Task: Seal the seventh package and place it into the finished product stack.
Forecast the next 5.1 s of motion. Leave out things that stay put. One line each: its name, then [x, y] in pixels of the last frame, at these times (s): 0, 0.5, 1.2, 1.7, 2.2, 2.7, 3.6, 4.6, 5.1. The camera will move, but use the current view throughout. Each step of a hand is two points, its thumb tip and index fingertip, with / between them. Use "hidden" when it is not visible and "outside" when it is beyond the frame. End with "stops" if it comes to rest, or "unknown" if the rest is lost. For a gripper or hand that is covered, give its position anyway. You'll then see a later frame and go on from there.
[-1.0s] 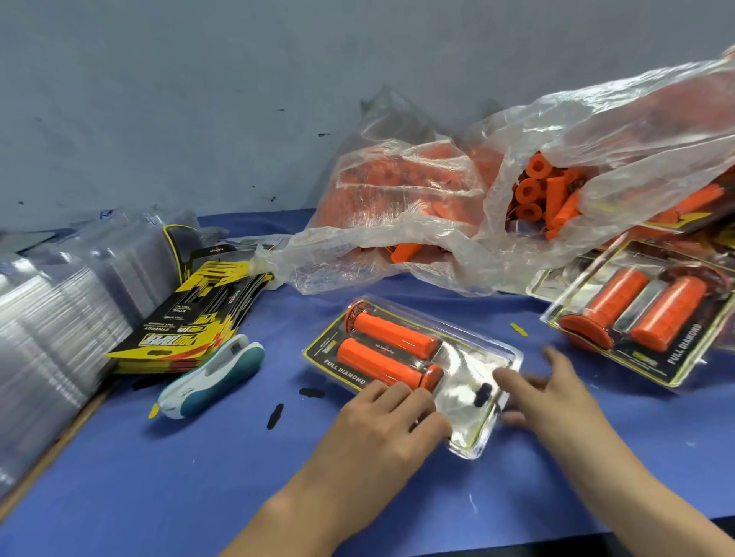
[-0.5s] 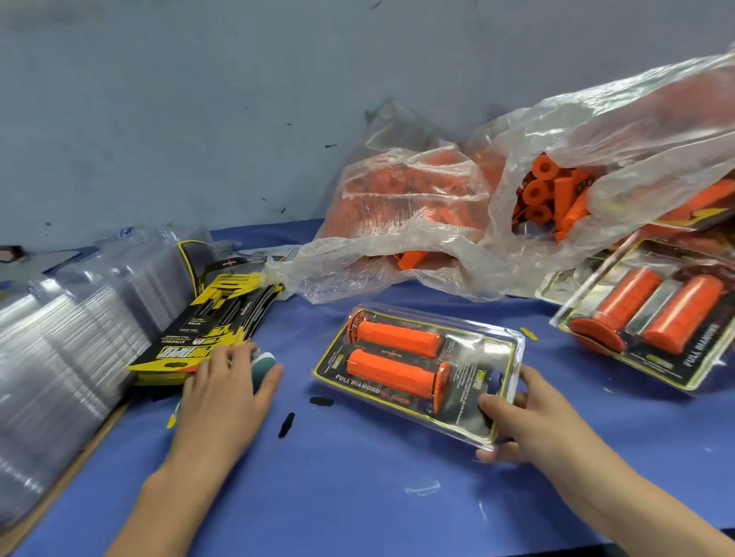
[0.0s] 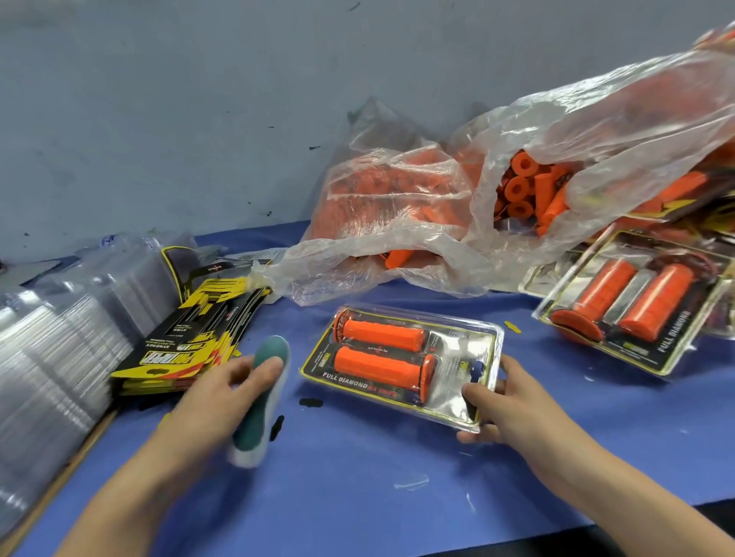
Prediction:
blister pack of orange grips: [402, 366] [398, 365] [418, 358] [410, 388] [372, 375] [381, 367] [382, 360] [379, 360] [433, 352]
teal and white stapler: [260, 401] [381, 463] [231, 421] [202, 401] [202, 401] [203, 405] [330, 447] [345, 446] [229, 410]
left hand: [285, 367]/[283, 375] [418, 401]/[430, 458] [273, 413]/[245, 390] [340, 398]/[347, 409] [364, 424]/[380, 447] [255, 373]/[235, 394] [362, 381]/[379, 428] [376, 381]/[384, 437] [237, 355]/[269, 374]
right hand: [461, 390]/[457, 360] [455, 389]/[451, 360] [498, 368]/[481, 353] [460, 308]/[443, 299] [380, 494]/[385, 427] [399, 413]/[399, 420] [411, 415]/[393, 406] [392, 416]/[373, 375] [519, 347]/[530, 328]

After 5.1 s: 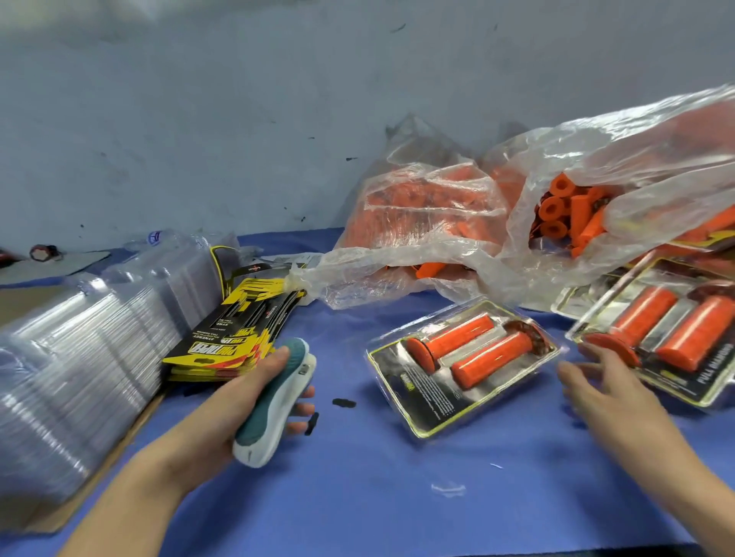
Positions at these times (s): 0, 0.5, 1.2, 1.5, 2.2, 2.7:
blister pack of orange grips: [465, 364] [427, 403] [439, 382] [432, 383] [438, 378] [440, 385]
teal and white stapler: [276, 402] [326, 399] [370, 418] [344, 476] [379, 464] [409, 462]
left hand: [286, 351]/[309, 372] [343, 360]/[365, 372] [393, 378]/[395, 395] [385, 418]/[389, 479] [422, 407]/[424, 466] [450, 404]/[455, 469]
right hand: [553, 366]/[565, 348] [484, 383]/[462, 340] [462, 445]/[442, 443] [510, 427]/[442, 432] [465, 437]/[439, 431] [457, 441]/[469, 451]

